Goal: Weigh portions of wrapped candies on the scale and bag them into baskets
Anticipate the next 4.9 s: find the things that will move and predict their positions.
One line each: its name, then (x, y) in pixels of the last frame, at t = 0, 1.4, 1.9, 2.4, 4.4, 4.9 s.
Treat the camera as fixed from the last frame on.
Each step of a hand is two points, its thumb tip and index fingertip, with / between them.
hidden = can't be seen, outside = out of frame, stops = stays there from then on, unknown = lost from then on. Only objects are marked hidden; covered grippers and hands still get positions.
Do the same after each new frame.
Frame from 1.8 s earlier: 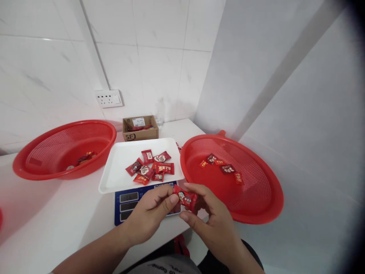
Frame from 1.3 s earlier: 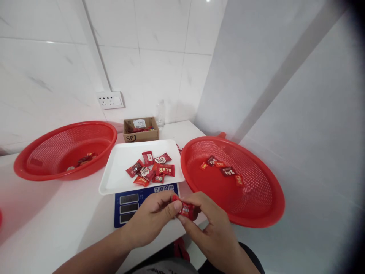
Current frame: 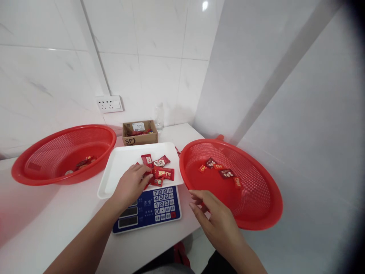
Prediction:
left hand: (151, 174)/(152, 173) (155, 197)/(158, 189) (139, 195)/(144, 187) (138, 192)/(141, 185) unknown
right hand: (193, 202)/(188, 193) (212, 173)/(208, 167) (196, 177)/(195, 173) (222, 199)/(216, 192) (185, 205)/(183, 205) (186, 207)/(183, 207)

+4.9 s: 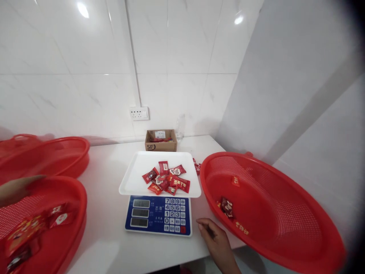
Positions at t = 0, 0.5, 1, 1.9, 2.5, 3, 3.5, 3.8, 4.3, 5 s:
red plastic colander basket: (48, 160) (73, 157) (94, 154) stops
handful of red wrapped candies: (153, 180) (153, 180) (153, 180) (159, 177) (148, 165) (127, 149) hidden hidden hidden hidden
bunch of red candy packets: (179, 179) (179, 179) (179, 179) (179, 179) (179, 179) (179, 179) (179, 179) (179, 179) (184, 176) (179, 158)
dark red candy packet with white label: (161, 180) (161, 180) (161, 180) (158, 172) (155, 164) (159, 177) stops

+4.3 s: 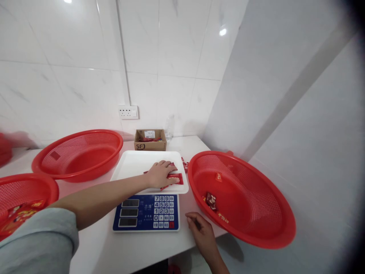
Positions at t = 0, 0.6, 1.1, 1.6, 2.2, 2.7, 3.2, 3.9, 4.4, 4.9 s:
red plastic colander basket: (240, 198) (240, 198) (240, 198) (240, 198) (240, 198) (240, 198) (240, 198) (237, 202) (241, 199) (232, 195)
bunch of red candy packets: (173, 174) (169, 157) (141, 142) (91, 144) (90, 155) (89, 165) stops
handful of small red and orange candies: (161, 177) (161, 177) (161, 177) (161, 177) (161, 177) (161, 177) (170, 176) (166, 178) stops
left hand: (179, 181)/(177, 170) (171, 156)/(170, 155) (144, 138)/(141, 138) (98, 139)/(91, 139) (110, 144)/(105, 142) (163, 179)/(163, 165) (176, 190)/(176, 177) outside unknown
right hand: (187, 217)/(185, 217) (188, 217)/(185, 217) (188, 217)/(185, 217) (188, 218)/(184, 218) (187, 217)/(185, 218) (202, 221)/(198, 215) (218, 221)/(204, 218) (251, 243)/(237, 259) (254, 237)/(244, 252) (241, 232)/(236, 248)

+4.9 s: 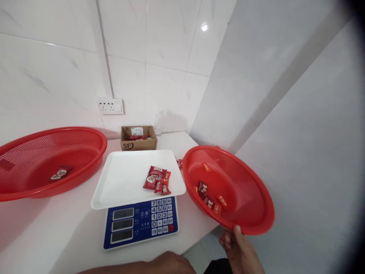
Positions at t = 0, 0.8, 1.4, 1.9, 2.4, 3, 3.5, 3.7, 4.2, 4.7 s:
red plastic colander basket: (227, 190) (234, 197) (230, 192) (231, 195) stops
dark red candy packet with white label: (151, 180) hidden hidden (146, 183) (107, 162) (70, 165) stops
handful of small red and orange candies: (163, 180) (163, 180) (163, 180) (163, 180) (163, 180) (162, 181) (165, 189) (163, 187) (88, 143) hidden
left hand: outside (158, 203)/(162, 184) (160, 192)/(162, 177) (147, 188)/(154, 177) (108, 169)/(114, 160) (162, 184)/(161, 167) (171, 199)/(167, 191) (168, 192)/(164, 189) (98, 142)/(92, 140) (106, 157)/(101, 149)
right hand: (239, 225)/(235, 241) (245, 234)/(239, 249) (242, 235)/(235, 248) (199, 232)/(194, 230) (183, 216)/(181, 216) (184, 219)/(180, 219) stops

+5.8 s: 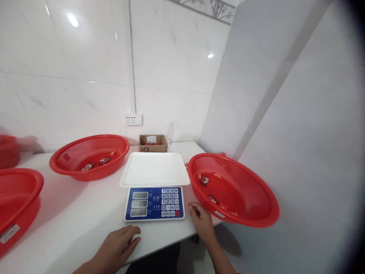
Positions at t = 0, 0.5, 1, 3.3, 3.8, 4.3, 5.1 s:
left hand: (137, 237)/(140, 236) (123, 236)/(119, 244) (124, 226)/(121, 234) unknown
right hand: (190, 206)/(187, 206) (190, 205)/(188, 205) (190, 208)/(191, 207) (197, 209)/(192, 194) (222, 197)/(218, 183) (220, 193)/(211, 173) (229, 166)/(233, 176)

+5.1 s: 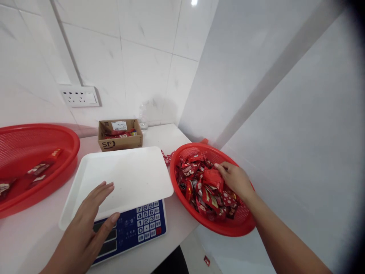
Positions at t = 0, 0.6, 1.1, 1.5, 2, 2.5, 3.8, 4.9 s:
red snack packet with yellow lettering: (212, 179) (146, 209) (105, 188) (115, 194) stops
crimson snack packet with round yellow label: hidden (160, 196) (155, 193) (209, 179) hidden hidden hidden hidden
pair of small red wrapped candies: hidden hidden hidden hidden hidden hidden (202, 174) (144, 188)
left hand: (114, 214)/(112, 186) (146, 212)/(147, 194) (102, 195)/(103, 182) (116, 210)/(119, 191) (110, 210)/(118, 192) (109, 215)/(116, 196) (110, 218)/(116, 198) (112, 216)/(119, 197)
right hand: (215, 163)/(218, 173) (163, 184)/(157, 191) (161, 190)/(162, 176) (207, 180)/(209, 169) (196, 190)/(192, 171) (199, 185)/(193, 176) (202, 171)/(201, 170) (192, 173)/(187, 167)

